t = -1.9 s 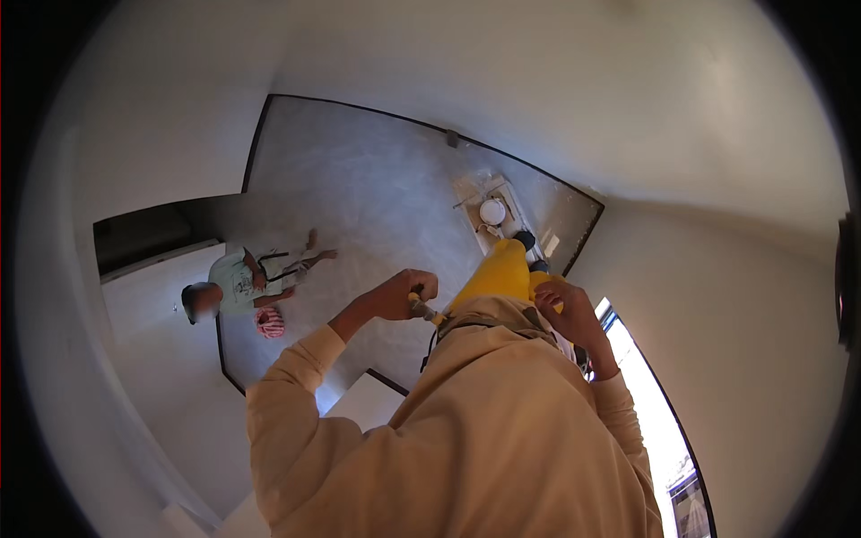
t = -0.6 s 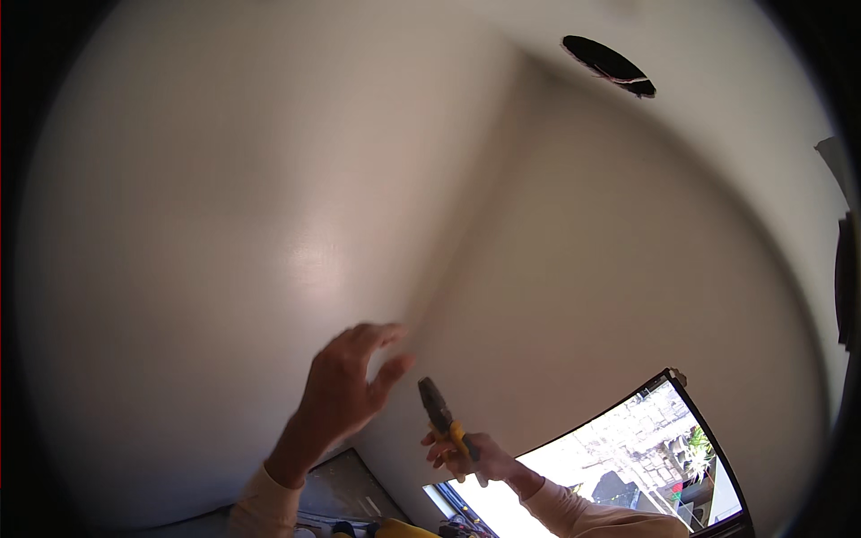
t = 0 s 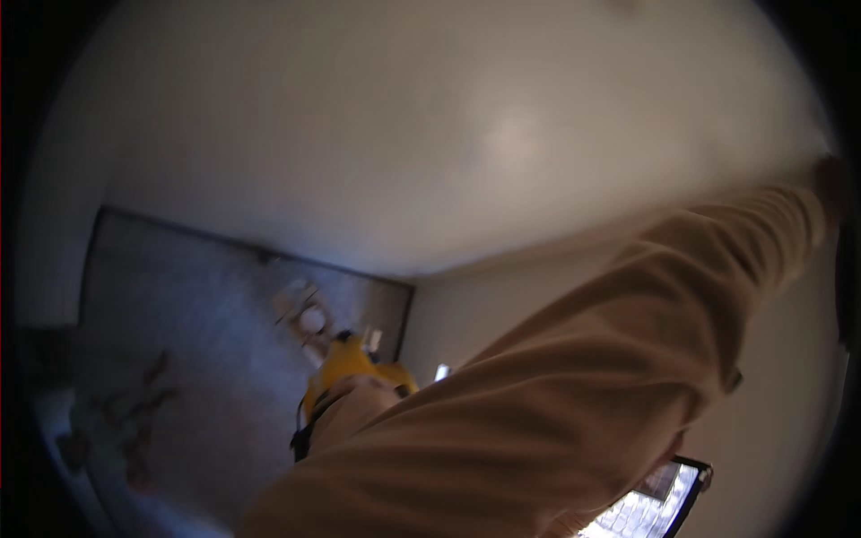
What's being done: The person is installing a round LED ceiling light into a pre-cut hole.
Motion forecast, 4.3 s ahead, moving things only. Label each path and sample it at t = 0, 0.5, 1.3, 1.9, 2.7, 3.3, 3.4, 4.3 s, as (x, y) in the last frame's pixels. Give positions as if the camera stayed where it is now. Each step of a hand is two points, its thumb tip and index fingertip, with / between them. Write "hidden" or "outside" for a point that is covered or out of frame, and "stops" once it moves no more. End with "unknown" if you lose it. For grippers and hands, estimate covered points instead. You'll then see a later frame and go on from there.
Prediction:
yellow-handled pliers: (668, 396) (699, 414) (653, 352) (636, 414) (679, 503) (757, 439) (756, 440) (759, 428)
white electrical wire: (833, 337) (833, 337) (833, 337) (833, 337) (833, 337) (833, 337) (833, 337) (824, 370)
right hand: (661, 418)/(666, 392) (697, 419)/(698, 408) (643, 353)/(654, 343) (628, 415)/(633, 404) (675, 511)/(678, 496) (752, 456)/(750, 432) (751, 456)/(750, 434) (754, 441)/(750, 422)

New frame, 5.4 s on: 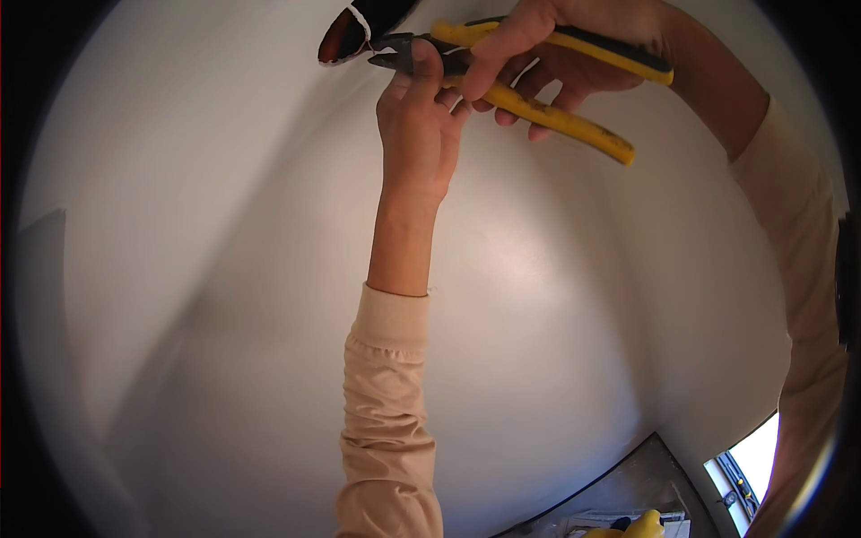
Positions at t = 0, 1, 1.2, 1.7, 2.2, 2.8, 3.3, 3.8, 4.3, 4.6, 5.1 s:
yellow-handled pliers: (484, 70) (514, 50) (521, 62) (596, 153) (553, 118) (473, 17) (452, 1) (447, 4) (430, 8) (528, 163) (668, 494)
white electrical wire: (363, 27) (376, 25) (377, 23) (351, 21) (322, 28) (345, 16) (361, 7) (359, 13) (337, 14) (215, 59) hidden
left hand: (414, 42)/(457, 46) (422, 34)/(452, 40) (416, 40)/(448, 52) (373, 38)/(390, 41) (352, 76)/(314, 45) (410, 12)/(438, 10) (399, 21)/(408, 17) (408, 25)/(410, 21) (380, 28)/(393, 22) (252, 100)/(273, 85) (540, 481)/(538, 470)
right hand: (502, 27)/(486, 103) (421, 166)/(457, 203) (544, 124)/(554, 158) (617, 214)/(635, 222) (619, 181)/(597, 138) (529, 47)/(526, 18) (506, 1)/outside (522, 7)/outside (496, 6)/outside (581, 236)/(584, 208) (671, 516)/(675, 510)

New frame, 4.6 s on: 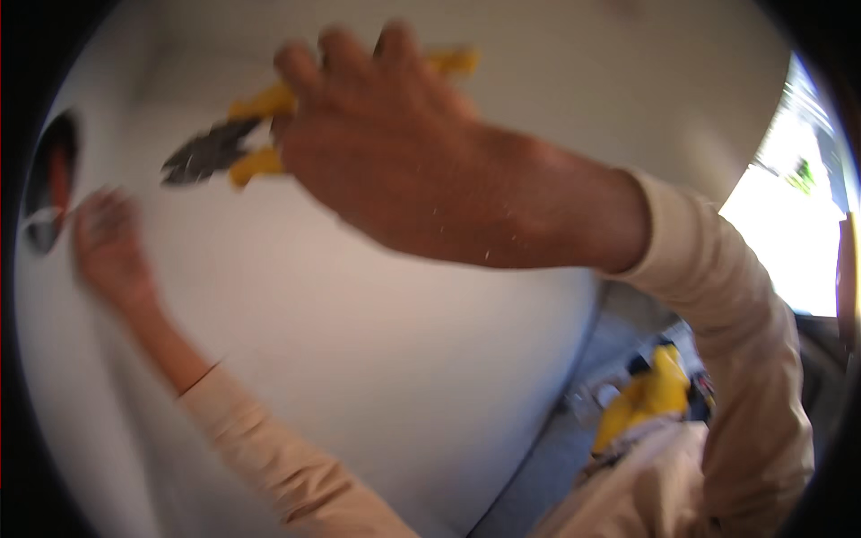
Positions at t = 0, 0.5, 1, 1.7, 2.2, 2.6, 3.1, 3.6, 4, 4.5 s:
yellow-handled pliers: (276, 132) (652, 338) (590, 396) (591, 466) (600, 425) (602, 457) (617, 470) (616, 469) (643, 453) (621, 456)
left hand: (82, 225)/(92, 199) (523, 385)/(515, 376) (586, 374)/(596, 375) (600, 456)/(595, 459) (607, 425)/(602, 426) (608, 457)/(606, 458) (627, 468)/(623, 467) (620, 468)/(620, 464) (643, 448)/(642, 443) (623, 453)/(621, 450)
right hand: (364, 162)/(354, 134) (668, 356)/(668, 349) (610, 411)/(603, 384) (730, 203)/(747, 165) (735, 180)/(745, 150) (734, 168)/(754, 132) (692, 203)/(717, 153) (635, 233)/(636, 180) (647, 217)/(640, 166) (690, 214)/(681, 166)

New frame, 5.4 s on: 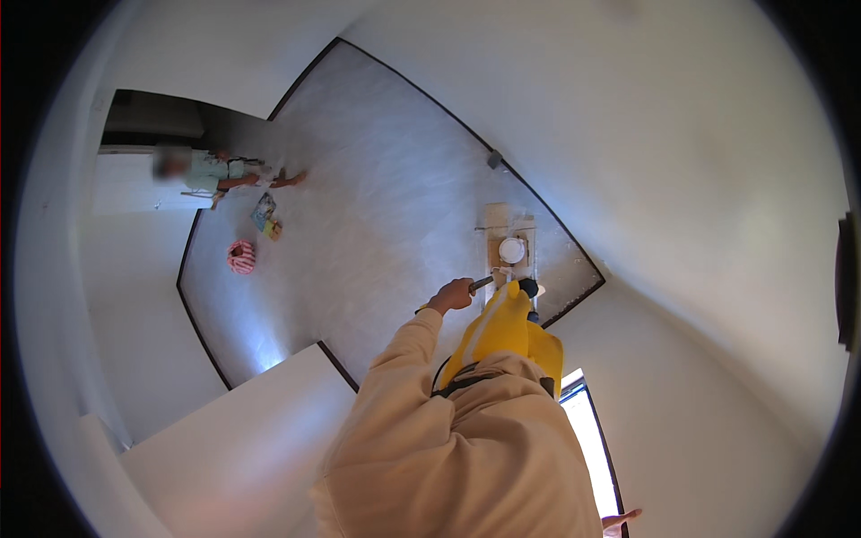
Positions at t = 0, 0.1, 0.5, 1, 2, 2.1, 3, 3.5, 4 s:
yellow-handled pliers: (464, 291) (473, 283) (576, 296) (605, 276) (501, 287) (495, 293) (692, 431) outside hidden
left hand: (467, 296)/(471, 293) (474, 292)/(478, 286) (572, 307)/(581, 295) (609, 280)/(606, 273) (503, 296)/(495, 290) (499, 301)/(492, 295) (700, 461)/(717, 437) unknown
right hand: (603, 481)/(624, 479) (603, 482)/(622, 480) (606, 328)/(616, 311) (614, 282)/(617, 279) (602, 327)/(611, 309) (585, 341)/(586, 317) (666, 430)/(674, 420) (709, 537)/(728, 532) unknown

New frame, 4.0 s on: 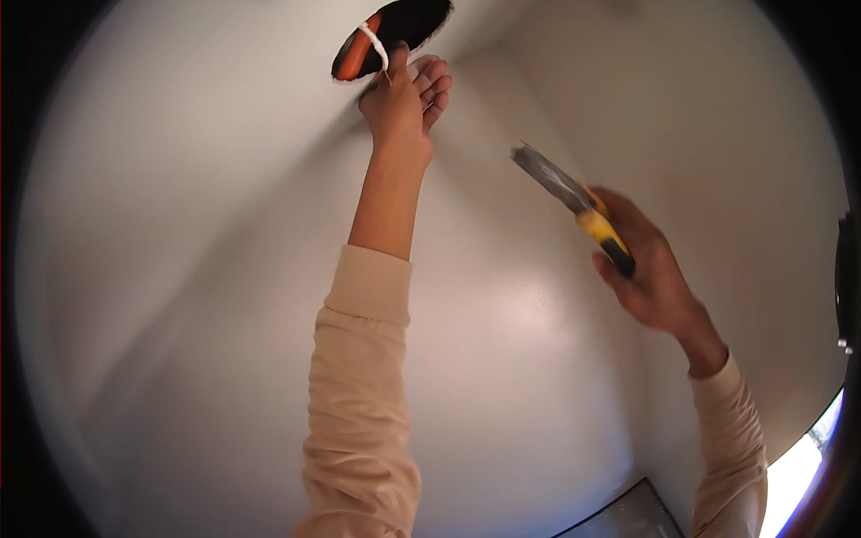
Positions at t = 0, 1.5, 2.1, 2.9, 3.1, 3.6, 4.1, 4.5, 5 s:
yellow-handled pliers: (589, 219) (486, 102) (509, 93) (561, 127) (543, 124) (488, 88) (467, 88) (449, 94) (591, 227)
white electrical wire: (377, 44) (395, 89) (429, 93) (413, 84) (406, 97) (416, 88) (402, 89) (385, 94) (397, 111)
left hand: (403, 46)/(429, 62) (402, 122)/(427, 106) (431, 123)/(449, 111) (401, 94)/(422, 104) (463, 140)/(455, 129) (438, 110)/(447, 100) (424, 109)/(432, 96) (415, 107)/(422, 106) (397, 102)/(420, 124)
right hand: (603, 254)/(591, 203) (537, 120)/(553, 112) (555, 113)/(556, 101) (617, 157)/(604, 126) (591, 141)/(589, 119) (558, 104)/(545, 78) (558, 117)/(521, 79) (523, 107)/(497, 73) (636, 279)/(635, 246)

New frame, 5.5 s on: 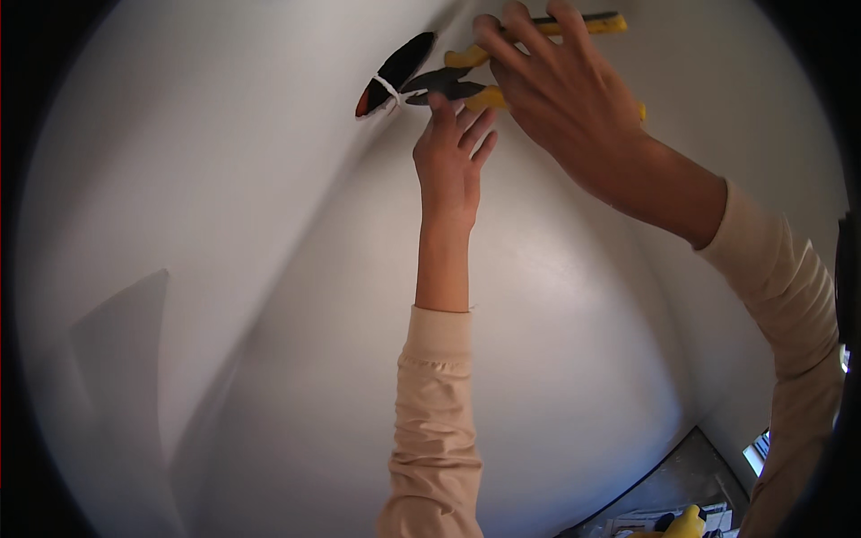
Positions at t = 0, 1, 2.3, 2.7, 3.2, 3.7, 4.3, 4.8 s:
yellow-handled pliers: (487, 78) (437, 58) (543, 114) (407, 58) (432, 53) (442, 53) (541, 140) (555, 144)
white electrical wire: (389, 89) (375, 74) (357, 99) (341, 77) (368, 74) (369, 66) (329, 91) (374, 112)
left hand: (446, 101)/(458, 94) (411, 78)/(415, 69) (355, 95)/(373, 94) (376, 76)/(393, 75) (406, 77)/(406, 70) (407, 70)/(414, 64) (341, 86)/(353, 86) (418, 126)/(424, 120)
right hand: (546, 88)/(531, 62) (496, 58)/(484, 44) (592, 131)/(575, 102) (462, 52)/(448, 35) (503, 57)/(478, 39) (500, 57)/(492, 43) (594, 166)/(587, 141) (595, 157)/(582, 131)

